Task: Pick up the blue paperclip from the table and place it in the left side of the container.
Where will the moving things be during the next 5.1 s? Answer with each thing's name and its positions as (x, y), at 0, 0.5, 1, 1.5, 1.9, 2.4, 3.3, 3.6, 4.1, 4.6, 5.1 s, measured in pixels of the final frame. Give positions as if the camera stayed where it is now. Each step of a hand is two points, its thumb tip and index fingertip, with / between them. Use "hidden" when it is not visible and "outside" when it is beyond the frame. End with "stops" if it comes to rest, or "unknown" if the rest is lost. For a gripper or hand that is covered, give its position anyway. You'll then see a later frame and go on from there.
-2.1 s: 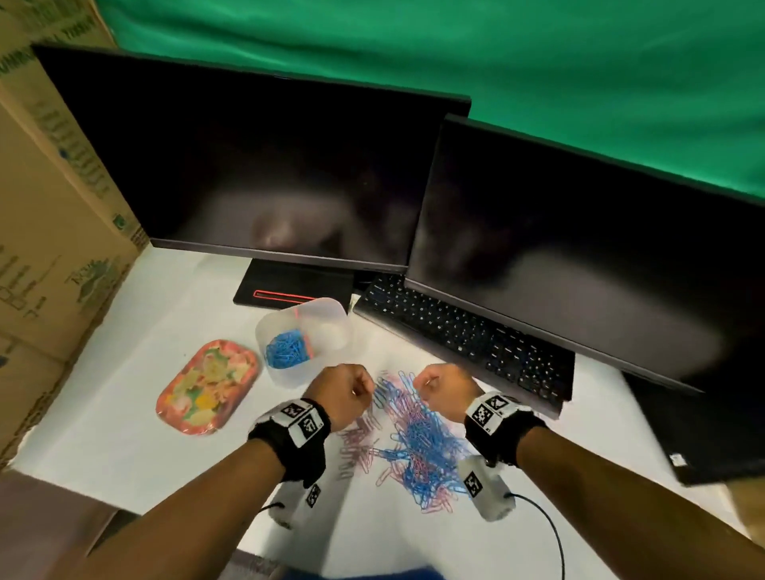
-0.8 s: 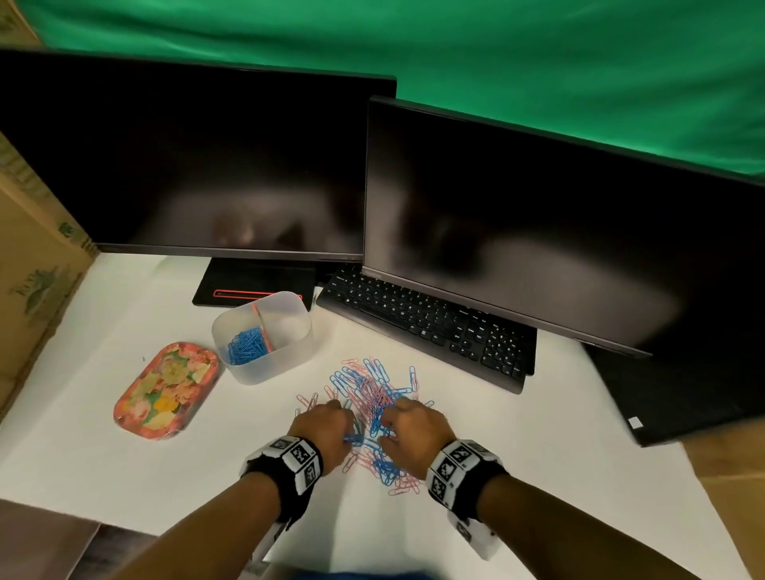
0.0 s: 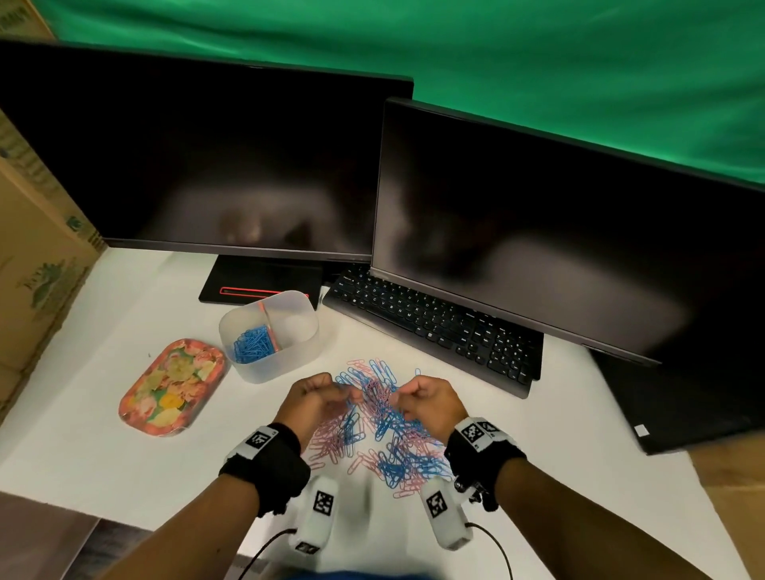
bunch of blue paperclips: hidden hidden hidden (308, 395) (250, 346) (257, 374) (243, 371) (228, 365) (249, 343) hidden hidden
bunch of blue paperclips: hidden hidden hidden (353, 374) (293, 336) (324, 348) (247, 370) (230, 367) (249, 343) hidden hidden
left hand: (346, 397)/(339, 401) (363, 427)/(345, 422) (348, 418)/(351, 423) (317, 381)/(333, 368) (250, 327)/(268, 326) (257, 348)/(267, 345) (236, 350)/(239, 354) (218, 339)/(231, 345) (241, 306)/(240, 314) (345, 414)/(351, 412) (344, 414)/(337, 415)
right hand: (394, 399)/(398, 400) (390, 429)/(380, 412) (397, 416)/(391, 412) (357, 376)/(351, 374) (290, 335)/(274, 330) (302, 334)/(301, 337) (264, 368)/(260, 366) (304, 362)/(304, 365) (375, 382)/(379, 395) (368, 448)/(351, 443) (371, 435)/(363, 431)

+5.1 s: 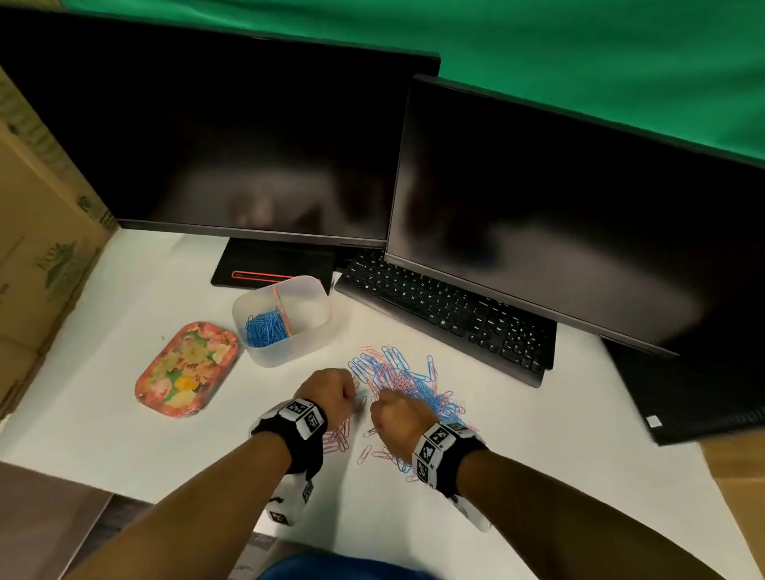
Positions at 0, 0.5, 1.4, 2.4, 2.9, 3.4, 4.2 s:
bunch of blue paperclips: hidden hidden hidden (383, 416) hidden hidden (234, 330)
left hand: (358, 400)/(351, 400) (361, 397)/(379, 391) (403, 431)/(402, 430) (399, 400)/(394, 403) (407, 432)/(407, 431) (368, 376)/(376, 374) (235, 300)/(243, 302)
right hand: (384, 420)/(376, 417) (442, 410)/(428, 396) (439, 449)/(431, 431) (455, 420)/(459, 423) (456, 418)/(456, 419) (408, 374)/(415, 381) (257, 303)/(261, 309)

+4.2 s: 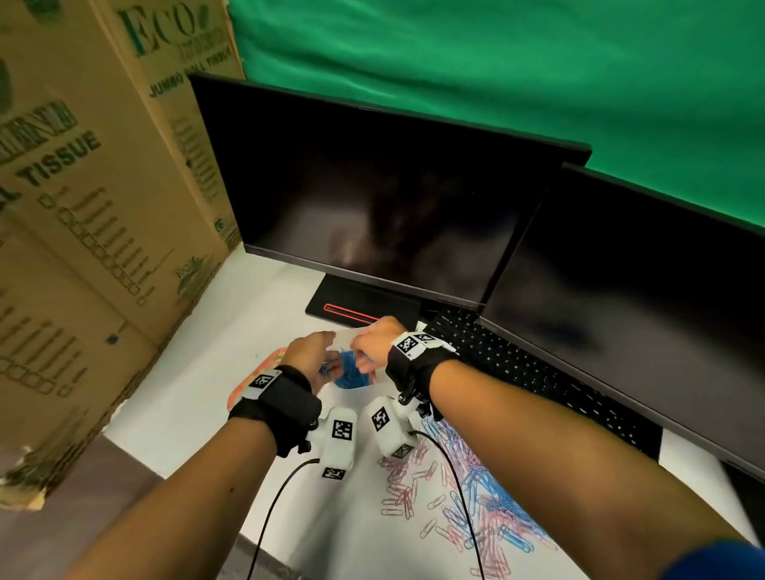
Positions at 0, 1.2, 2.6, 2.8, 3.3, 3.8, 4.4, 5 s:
bunch of blue paperclips: hidden hidden (513, 547) (515, 549) (518, 552) (523, 562) (526, 547) (360, 355)
left hand: (333, 338)/(338, 341) (462, 501)/(466, 503) (456, 506)/(458, 509) (452, 499)/(457, 503) (450, 492)/(455, 497) (451, 486)/(456, 490) (438, 460)/(445, 453) (343, 358)/(354, 347)
right hand: (351, 345)/(353, 351) (483, 534)/(475, 525) (522, 546)/(521, 538) (527, 547)/(522, 542) (536, 565)/(520, 551) (533, 568)/(529, 566) (530, 556)/(526, 554) (366, 359)/(361, 357)

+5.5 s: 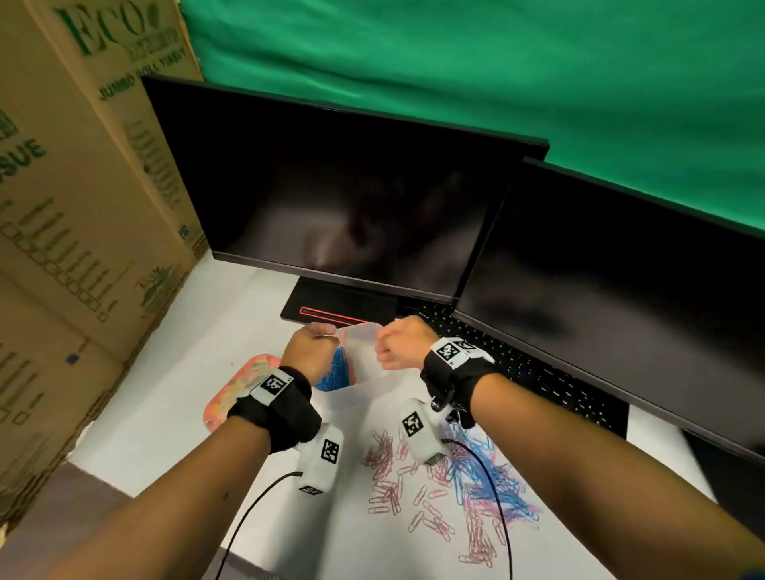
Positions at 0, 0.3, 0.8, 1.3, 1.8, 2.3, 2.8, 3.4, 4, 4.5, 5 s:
bunch of blue paperclips: hidden hidden hidden hidden hidden hidden hidden (497, 459) (522, 465) (538, 470) (540, 472)
left hand: (331, 342)/(338, 332) (407, 412)/(418, 413) (408, 435)/(410, 432) (407, 432)/(406, 427) (409, 420)/(422, 406) (420, 411)/(415, 404) (411, 425)/(410, 421) (409, 422)/(426, 420) (456, 433)/(461, 452) (465, 466)/(461, 456) (464, 464)/(460, 461)
right hand: (381, 346)/(376, 342) (489, 414)/(472, 423) (471, 485)/(465, 476) (478, 492)/(456, 477) (486, 446)/(481, 446) (508, 430)/(507, 429) (467, 472)/(486, 449) (488, 464)/(517, 480) (522, 459)/(517, 463) (541, 468)/(539, 475) (533, 435)/(536, 471)

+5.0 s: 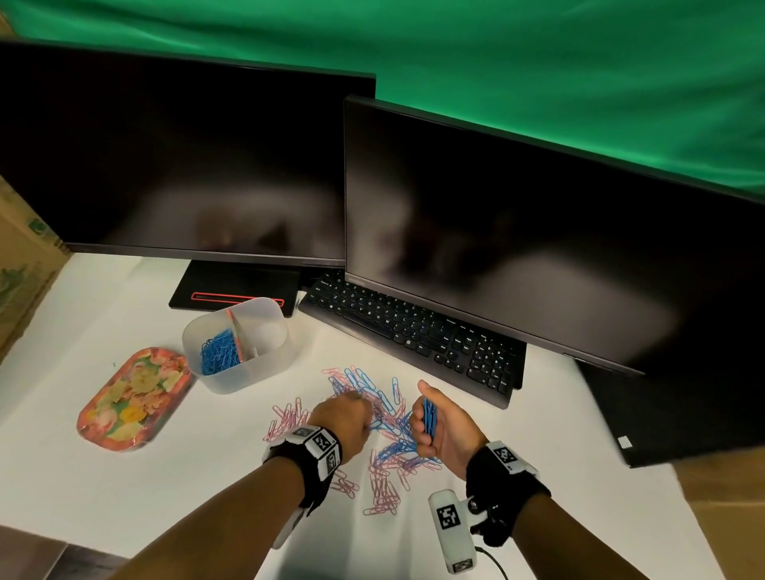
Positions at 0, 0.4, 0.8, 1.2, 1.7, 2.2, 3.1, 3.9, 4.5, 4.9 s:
bunch of blue paperclips: (429, 416) (434, 421) (436, 423) (409, 410) (242, 337) (211, 349) hidden hidden hidden hidden
bunch of blue paperclips: hidden hidden hidden (325, 387) (200, 350) (208, 349) hidden hidden hidden hidden
left hand: (367, 422)/(365, 421) (361, 426)/(362, 414) (369, 424)/(369, 420) (359, 399)/(361, 387) (197, 330)/(211, 329) (192, 312)/(205, 318) (328, 394)/(336, 392) (303, 407)/(316, 402) (323, 402)/(326, 403) (309, 396)/(321, 379)
right hand: (417, 383)/(422, 416) (419, 387)/(425, 420) (421, 391)/(427, 422) (391, 385)/(385, 398) (229, 322)/(217, 328) (256, 318)/(242, 321) (430, 414)/(431, 403) (407, 400)/(399, 387) (389, 375)/(390, 373) (378, 369)/(372, 368)

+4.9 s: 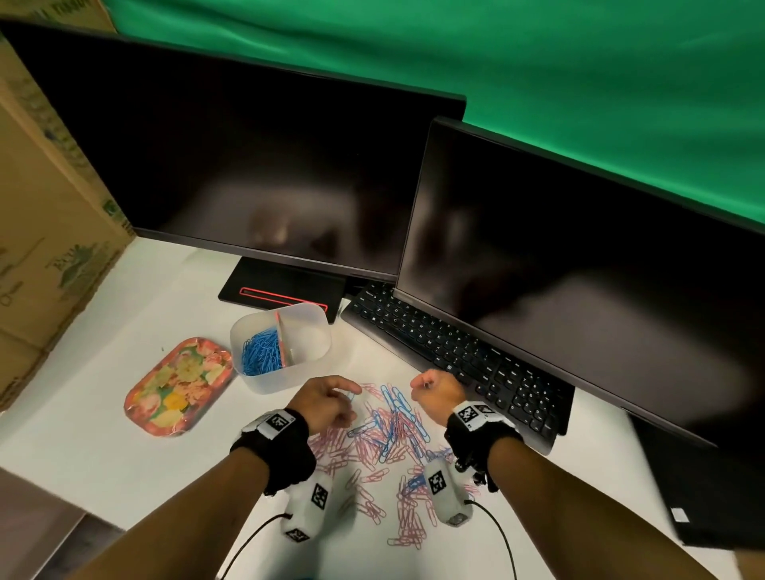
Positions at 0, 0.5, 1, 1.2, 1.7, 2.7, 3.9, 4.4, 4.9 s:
bunch of blue paperclips: hidden hidden hidden hidden (343, 418) hidden (253, 349) hidden hidden
bunch of blue paperclips: hidden hidden hidden hidden (430, 405) hidden (257, 349) hidden hidden
left hand: (345, 410)/(359, 395) (354, 422)/(360, 416) (349, 419)/(355, 421) (355, 416)/(362, 401) (349, 392)/(353, 407) (384, 420)/(383, 423) (239, 307)/(245, 317) (351, 411)/(364, 412) (349, 424)/(349, 418)
right hand: (416, 391)/(411, 390) (413, 403)/(412, 396) (421, 412)/(417, 419) (415, 413)/(412, 411) (423, 394)/(416, 387) (412, 407)/(417, 406) (267, 321)/(266, 324) (405, 419)/(394, 427) (386, 442)/(386, 432)

